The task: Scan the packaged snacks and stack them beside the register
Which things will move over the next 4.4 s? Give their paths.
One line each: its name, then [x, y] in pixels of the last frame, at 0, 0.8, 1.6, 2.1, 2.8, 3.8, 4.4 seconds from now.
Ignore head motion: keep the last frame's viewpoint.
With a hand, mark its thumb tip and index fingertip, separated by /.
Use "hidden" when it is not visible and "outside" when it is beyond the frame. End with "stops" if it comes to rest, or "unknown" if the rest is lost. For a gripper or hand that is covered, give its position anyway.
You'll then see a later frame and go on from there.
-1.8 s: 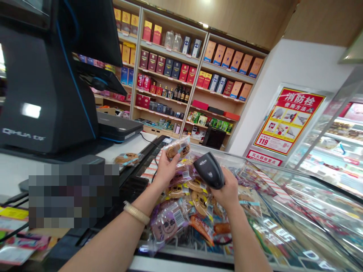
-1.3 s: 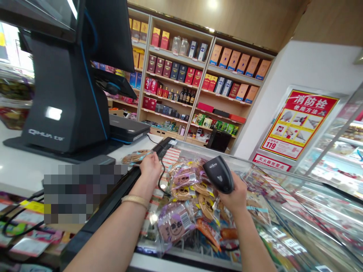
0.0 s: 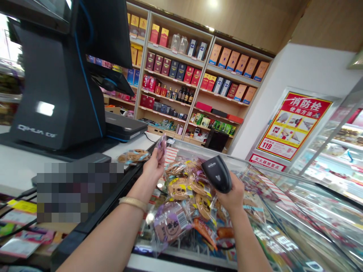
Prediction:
small purple snack packet: [162, 147] [187, 150] [135, 157] stops
brown snack in clear wrapper: hidden hidden [178, 167] [178, 167] [180, 167] [183, 154] [167, 149]
left hand: [160, 149]/[161, 147] [187, 157]/[180, 149] [151, 155]/[153, 149] [179, 169]/[168, 162] [182, 173]/[171, 168] [184, 158]/[178, 152] [170, 152]/[166, 150]

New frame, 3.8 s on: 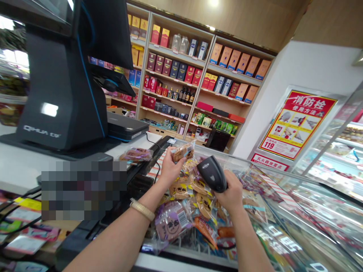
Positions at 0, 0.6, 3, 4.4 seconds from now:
brown snack in clear wrapper: [183, 153] [167, 148] [138, 154] hidden
tan snack packet with yellow label: [180, 189] [180, 189] hidden [150, 146]
left hand: [184, 158]/[179, 152] [171, 152]/[167, 150] unknown

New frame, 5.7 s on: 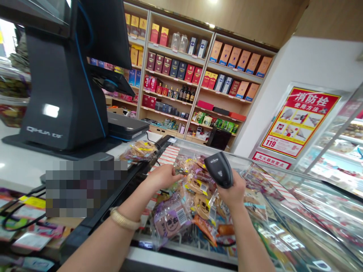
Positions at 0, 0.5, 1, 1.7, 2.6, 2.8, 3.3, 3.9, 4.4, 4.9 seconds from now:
black handheld barcode scanner: [219, 169] [215, 169] [212, 174] [193, 194] [208, 178] [209, 177] [208, 176] [207, 177] [198, 185] [194, 189]
large purple snack packet: [172, 219] [174, 215] [146, 190] [150, 193] [135, 141] [139, 144] [142, 146] stops
brown snack packet with blue label: hidden hidden [180, 204] [180, 204] [180, 204] [180, 204] [180, 204] [183, 216] [154, 168] [161, 166]
left hand: [181, 179]/[174, 180] [169, 223]/[170, 199] [150, 193]/[143, 185] [154, 196]/[148, 186] [142, 139]/[140, 139] [145, 143]/[140, 142] [165, 180]/[167, 163] [179, 207]/[174, 204] [151, 175]/[144, 171] [156, 173]/[147, 169]
right hand: [217, 177]/[220, 177] [214, 177]/[216, 175] [211, 182]/[213, 179] [199, 198]/[195, 193] [208, 185]/[208, 180] [210, 184]/[210, 179] [209, 183]/[209, 177] [204, 184]/[208, 178] [202, 191]/[199, 184] [201, 194]/[197, 188]

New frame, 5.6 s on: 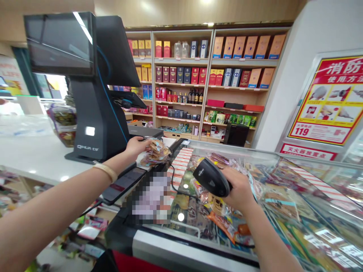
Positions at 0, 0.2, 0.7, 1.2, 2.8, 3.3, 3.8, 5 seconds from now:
black handheld barcode scanner: [212, 178] [215, 175] [246, 162] [241, 160] [213, 175] [214, 175] [215, 175] [218, 172]
small purple snack packet: hidden hidden [218, 159] [216, 158] [184, 165] [148, 135] hidden [130, 155]
left hand: [151, 140]/[146, 138] [153, 145]/[147, 139] [202, 167]/[201, 156] [213, 153]/[207, 156] [186, 174]/[187, 171] [137, 136]/[133, 136] unknown
right hand: [214, 184]/[212, 177] [213, 184]/[215, 174] [238, 169]/[245, 169] [238, 168]/[240, 169] [215, 185]/[215, 178] [214, 184]/[214, 175] [217, 183]/[215, 172] [219, 180]/[218, 174]

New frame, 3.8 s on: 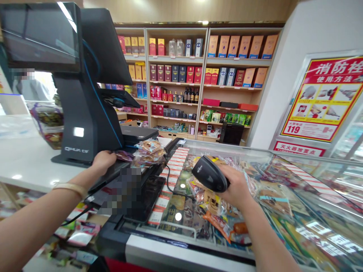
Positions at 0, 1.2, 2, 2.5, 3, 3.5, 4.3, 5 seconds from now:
black handheld barcode scanner: [210, 175] [214, 172] [207, 177] [209, 176] [210, 174] [221, 166] [218, 169] [206, 182]
tan snack packet with yellow label: hidden [177, 163] [177, 155] [113, 152] [117, 154] [122, 155] stops
small purple snack packet: hidden [192, 187] [192, 187] [192, 187] [192, 187] [194, 169] [179, 159] [174, 160]
right hand: [213, 183]/[210, 172] [215, 180]/[214, 174] [213, 184]/[208, 178] [213, 183]/[209, 175] [214, 181]/[211, 175] [220, 174]/[223, 174] [217, 176]/[221, 175] [209, 186]/[208, 183]

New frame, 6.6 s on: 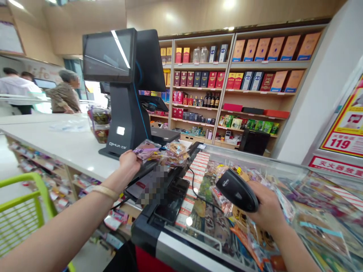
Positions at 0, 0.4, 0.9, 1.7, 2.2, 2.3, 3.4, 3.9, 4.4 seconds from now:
black handheld barcode scanner: [237, 190] [241, 191] [245, 182] [250, 178] [226, 196] [224, 199] [233, 189] [248, 178] [243, 180]
small purple snack packet: [146, 150] [153, 153] [156, 151] stops
brown snack packet with blue label: hidden hidden hidden [233, 203] [186, 177] [187, 178] [142, 165] [148, 163] [148, 163]
left hand: [138, 151]/[133, 146] [150, 154]/[145, 147] [214, 203]/[217, 191] [227, 220]/[225, 207] [181, 192]/[180, 185] [182, 194]/[181, 186] [138, 169]/[133, 164] [205, 197]/[205, 189] [244, 209]/[240, 210]
right hand: [239, 197]/[240, 195] [243, 197]/[243, 196] [247, 190]/[248, 189] [249, 186]/[255, 190] [238, 205]/[230, 199] [235, 206]/[228, 201] [240, 197]/[236, 193] [248, 186]/[251, 186] [247, 189]/[246, 186]

